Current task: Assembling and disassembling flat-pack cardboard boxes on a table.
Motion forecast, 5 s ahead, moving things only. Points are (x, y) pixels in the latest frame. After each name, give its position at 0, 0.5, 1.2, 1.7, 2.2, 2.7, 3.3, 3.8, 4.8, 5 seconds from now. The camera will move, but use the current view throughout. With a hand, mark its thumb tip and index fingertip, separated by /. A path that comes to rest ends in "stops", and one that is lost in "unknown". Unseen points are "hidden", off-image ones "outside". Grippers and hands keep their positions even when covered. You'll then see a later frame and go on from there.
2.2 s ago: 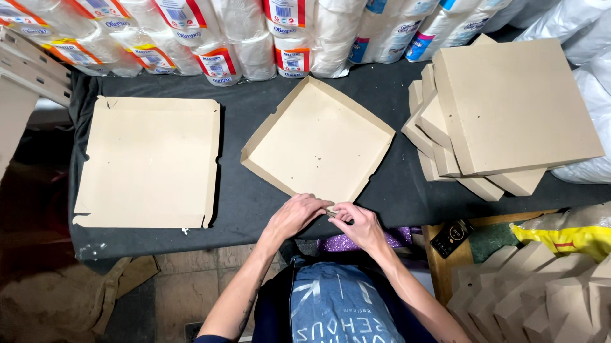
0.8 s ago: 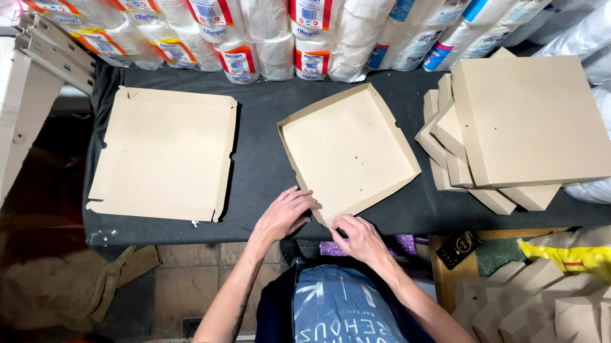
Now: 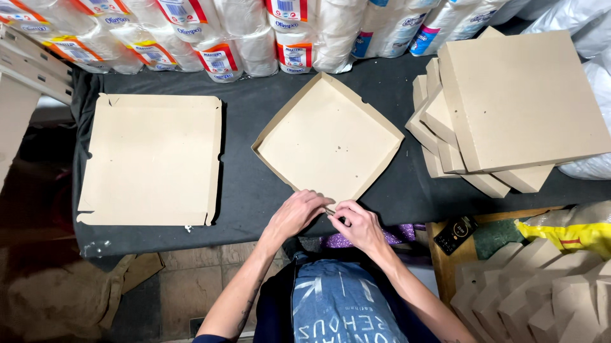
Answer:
brown cardboard pizza box tray: (327, 141) (326, 146) (390, 140) (577, 93) (581, 86) (519, 104) stops
brown cardboard pizza box tray: (152, 159) (152, 159) (152, 159) (152, 159) (152, 159) (152, 162) (195, 180) (272, 158) (280, 157) (287, 153)
left hand: (327, 210)/(328, 206) (324, 217)/(323, 215) (254, 189)/(257, 156) (456, 76)/(445, 68) (449, 90)/(442, 78) (235, 206)/(219, 194) (264, 220)/(268, 213) (321, 225)/(323, 219) (290, 226)/(291, 212) (260, 227)/(262, 222)
right hand: (332, 218)/(337, 220) (375, 206)/(376, 205) (408, 204)/(403, 186) (589, 147)/(576, 159) (597, 138)/outside (384, 185)/(386, 184) (282, 214)/(263, 208) (330, 220)/(335, 221) (340, 209)/(338, 208) (353, 196)/(343, 192)

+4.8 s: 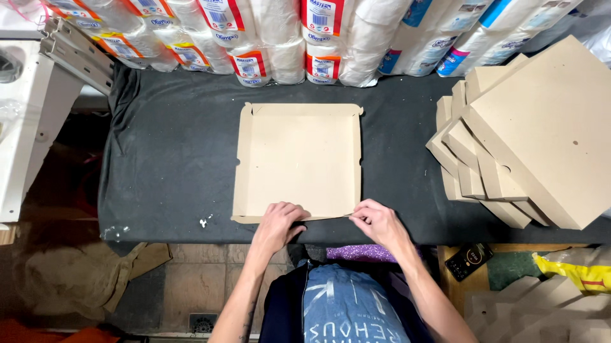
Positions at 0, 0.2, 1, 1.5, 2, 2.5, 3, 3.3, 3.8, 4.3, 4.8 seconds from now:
brown cardboard pizza box tray: (299, 162) (305, 159) (301, 155) (297, 153) (314, 159) (325, 162) (327, 157) (326, 156) (330, 158) (319, 159) (320, 154)
left hand: (303, 230)/(306, 218) (273, 229)/(276, 224) (318, 222)/(316, 221) (322, 220)/(324, 218) (303, 237)/(309, 233) (322, 227)/(323, 226) (337, 220)/(329, 222) (338, 220)/(329, 223) (283, 220)/(292, 212) (316, 233)/(327, 225) (326, 218)/(320, 220)
right hand: (355, 219)/(353, 218) (369, 208)/(360, 203) (336, 233)/(341, 232) (326, 222)/(332, 225) (356, 219)/(346, 211) (349, 238)/(349, 237) (349, 231)/(353, 231) (347, 228)/(350, 230) (382, 213)/(377, 210) (341, 234)/(341, 220) (340, 230)/(346, 230)

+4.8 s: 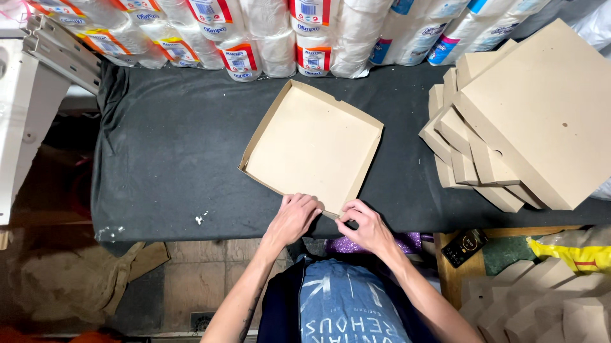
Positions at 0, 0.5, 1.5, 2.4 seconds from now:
brown cardboard pizza box tray: (313, 147) (312, 143) (311, 207) (593, 109)
left hand: (322, 211)/(316, 214) (327, 212)/(322, 212) (180, 231)/(214, 213) (522, 48)/(482, 33)
right hand: (336, 223)/(342, 223) (333, 217)/(338, 217) (369, 225)/(367, 202) outside

